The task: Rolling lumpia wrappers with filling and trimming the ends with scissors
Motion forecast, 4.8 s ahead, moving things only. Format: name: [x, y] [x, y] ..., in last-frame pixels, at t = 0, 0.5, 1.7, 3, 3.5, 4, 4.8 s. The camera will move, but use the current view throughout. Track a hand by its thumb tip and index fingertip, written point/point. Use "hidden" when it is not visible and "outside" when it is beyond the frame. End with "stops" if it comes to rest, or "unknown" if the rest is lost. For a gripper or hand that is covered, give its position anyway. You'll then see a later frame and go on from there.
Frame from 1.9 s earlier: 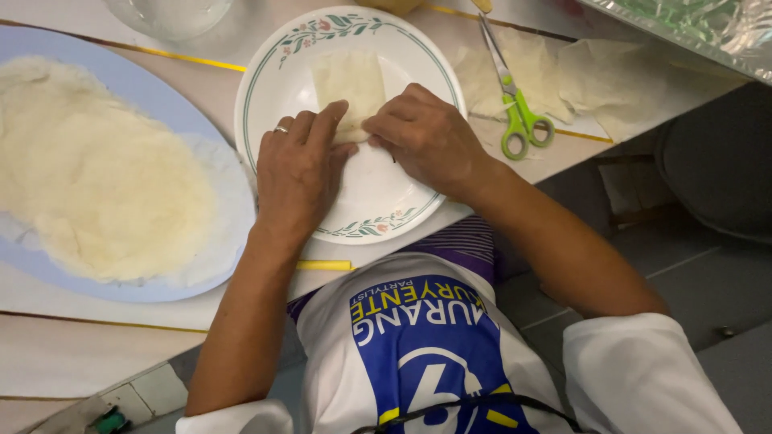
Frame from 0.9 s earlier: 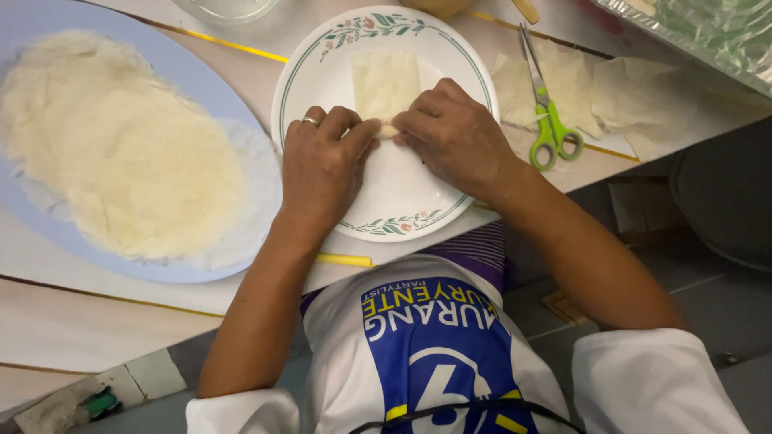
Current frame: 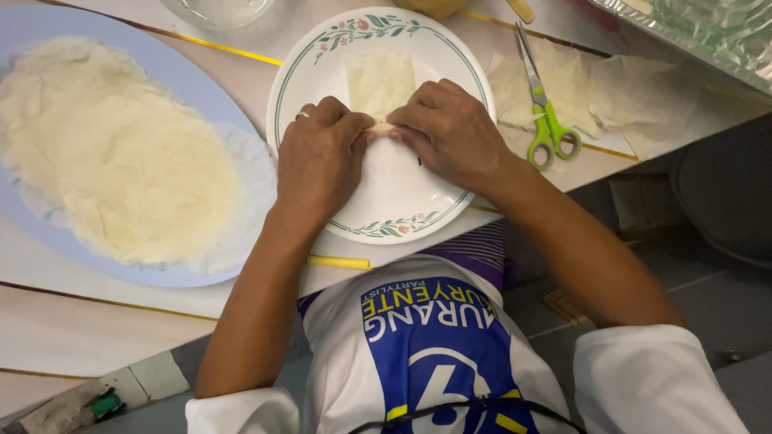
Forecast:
left hand: [367, 129]/[366, 125] [366, 124]/[369, 116] [371, 124]/[375, 116] [369, 122]/[372, 118] [367, 121]/[376, 112] [362, 127]/[355, 125] [362, 134]/[358, 102]
right hand: [392, 127]/[391, 119] [393, 128]/[390, 116] [417, 130]/[421, 107] [394, 125]/[396, 111] [402, 133]/[398, 107] [395, 123]/[398, 111] [385, 123]/[385, 110]

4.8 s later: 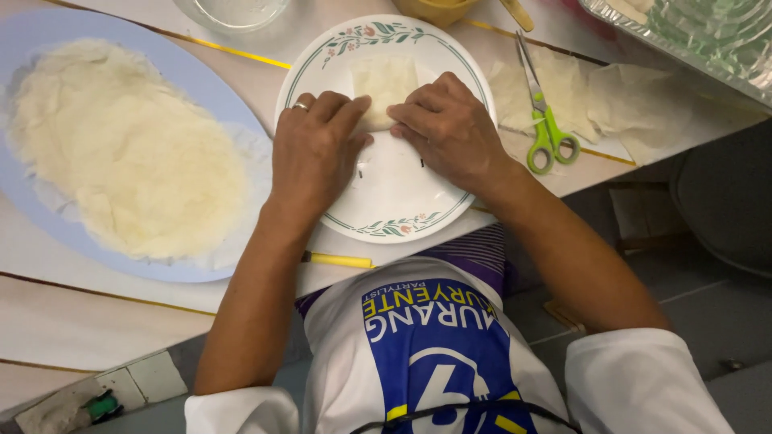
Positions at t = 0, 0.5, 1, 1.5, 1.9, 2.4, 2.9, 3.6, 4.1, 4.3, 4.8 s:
left hand: [368, 134]/[364, 103] [370, 122]/[373, 120] [372, 121]/[373, 117] [374, 124]/[373, 116] [369, 116]/[367, 119] [368, 120]/[361, 117] [368, 110]/[362, 115] [370, 134]/[364, 96] [369, 120]/[373, 121] [376, 120]/[369, 118] [376, 118]/[372, 115]
right hand: [391, 124]/[391, 111] [411, 128]/[410, 94] [405, 127]/[407, 101] [402, 134]/[407, 93] [400, 122]/[405, 109] [398, 118]/[405, 111] [405, 115]/[407, 104] [399, 115]/[400, 106] [400, 130]/[400, 102] [414, 133]/[418, 88] [397, 118]/[401, 113]

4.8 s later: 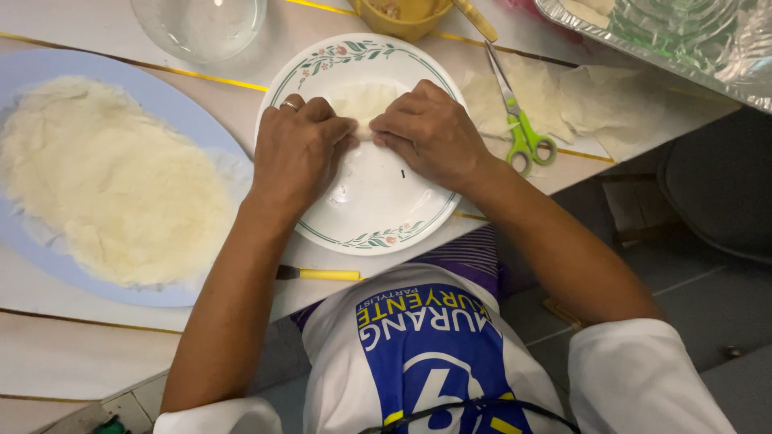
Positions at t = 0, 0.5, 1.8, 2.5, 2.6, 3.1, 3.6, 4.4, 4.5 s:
lumpia wrapper with filling: [364, 118] [366, 117] [362, 108] [360, 100] [361, 99] [362, 90] [364, 119] [367, 130] [366, 128]
left hand: [354, 133]/[349, 130] [348, 123]/[343, 133] [355, 132]/[348, 99] [352, 124]/[339, 96] [349, 113]/[344, 95] [344, 98]/[339, 93] [352, 123]/[346, 114] [354, 137]/[354, 130] [354, 137]/[355, 125]
right hand: [372, 133]/[375, 128] [379, 140]/[379, 97] [370, 121]/[376, 111] [369, 108]/[373, 98] [371, 106]/[374, 96] [370, 96]/[378, 87] [374, 121]/[380, 111] [373, 138]/[377, 125] [374, 137]/[376, 124]

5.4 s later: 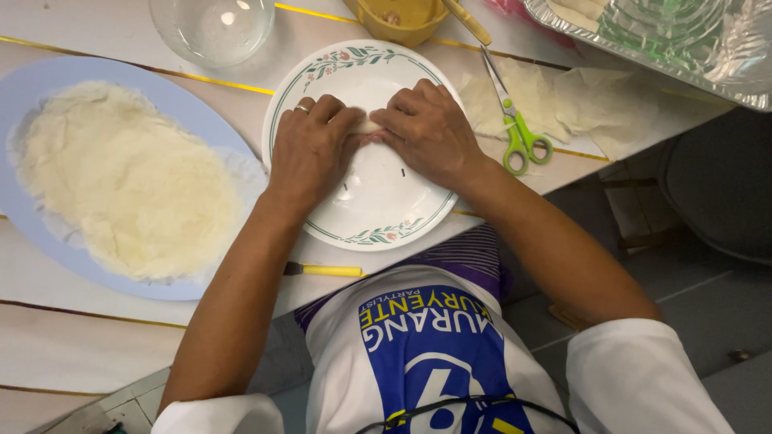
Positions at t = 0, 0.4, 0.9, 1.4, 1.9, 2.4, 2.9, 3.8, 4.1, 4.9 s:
lumpia wrapper with filling: [367, 124] [369, 131] [369, 133] [370, 133] [374, 136] [375, 137] [382, 142] [388, 170] [388, 169] [373, 175]
left hand: [362, 132]/[359, 118] [361, 140]/[360, 133] [359, 141]/[360, 131] [359, 140]/[360, 134] [360, 144]/[360, 134] [361, 144]/[362, 136] [363, 156]/[364, 153] [390, 190]/[392, 152] [380, 179]/[382, 159] [365, 182]/[369, 167]
right hand: [373, 133]/[377, 118] [372, 139]/[376, 125] [373, 139]/[378, 123] [373, 138]/[379, 126] [381, 138]/[387, 127] [381, 141]/[385, 126] [399, 164]/[386, 112] [400, 177]/[397, 156] [396, 183]/[394, 151] [382, 186]/[377, 162]

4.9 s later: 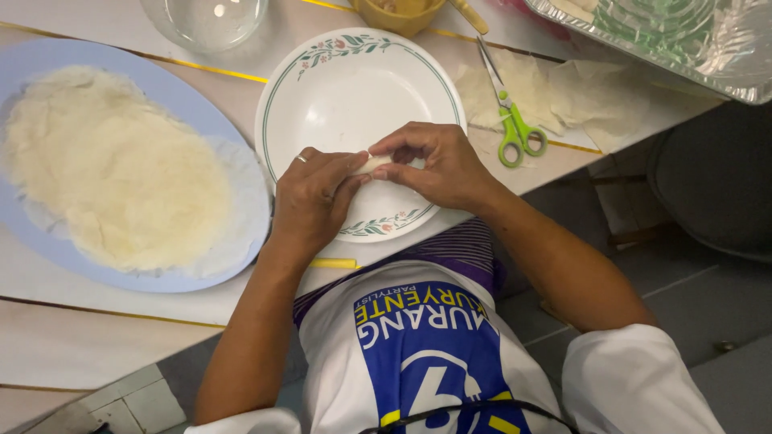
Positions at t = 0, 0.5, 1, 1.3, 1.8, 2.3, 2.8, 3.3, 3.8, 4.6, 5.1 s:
lumpia wrapper with filling: [370, 164] [362, 160] [356, 161] [358, 166] [354, 164] [351, 161] [353, 162] [357, 167] [360, 174] [357, 177] [354, 180]
left hand: [362, 171]/[366, 156] [355, 166]/[358, 151] [348, 163]/[354, 151] [350, 166]/[355, 153] [350, 168]/[353, 155] [347, 167]/[347, 153] [350, 167]/[349, 152] [356, 174]/[350, 157] [356, 180]/[355, 166] stops
right hand: [379, 175]/[375, 151] [371, 166]/[364, 159] [366, 119]/[357, 114] [289, 83]/[264, 41] [248, 59]/[245, 26] [307, 91]/[304, 85] [362, 174]/[353, 158] [364, 185]/[356, 148] [373, 178]/[363, 165] [378, 182]/[368, 172] [369, 186]/[356, 176]

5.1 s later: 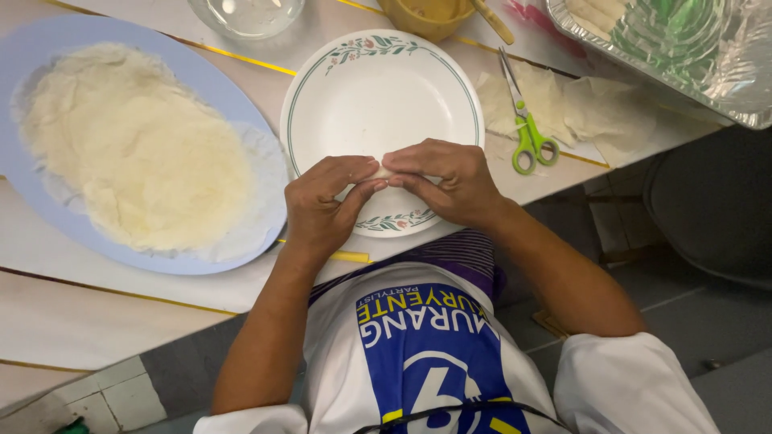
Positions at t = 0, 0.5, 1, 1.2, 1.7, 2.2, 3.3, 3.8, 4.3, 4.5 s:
left hand: [379, 176]/[377, 157] [384, 180]/[384, 157] [387, 181]/[386, 159] [386, 182]/[389, 162] [386, 184]/[385, 164] [379, 183]/[379, 171] [392, 194]/[370, 147] [398, 195]/[379, 159] [399, 197]/[361, 137] [394, 187]/[380, 158]
right hand: [394, 179]/[383, 168] [396, 173]/[386, 168] [396, 176]/[389, 169] [395, 177]/[388, 173] [395, 179]/[388, 173] [396, 196]/[398, 149] [406, 185]/[403, 176] [401, 189]/[399, 174] [403, 187]/[404, 175] [399, 187]/[397, 173]

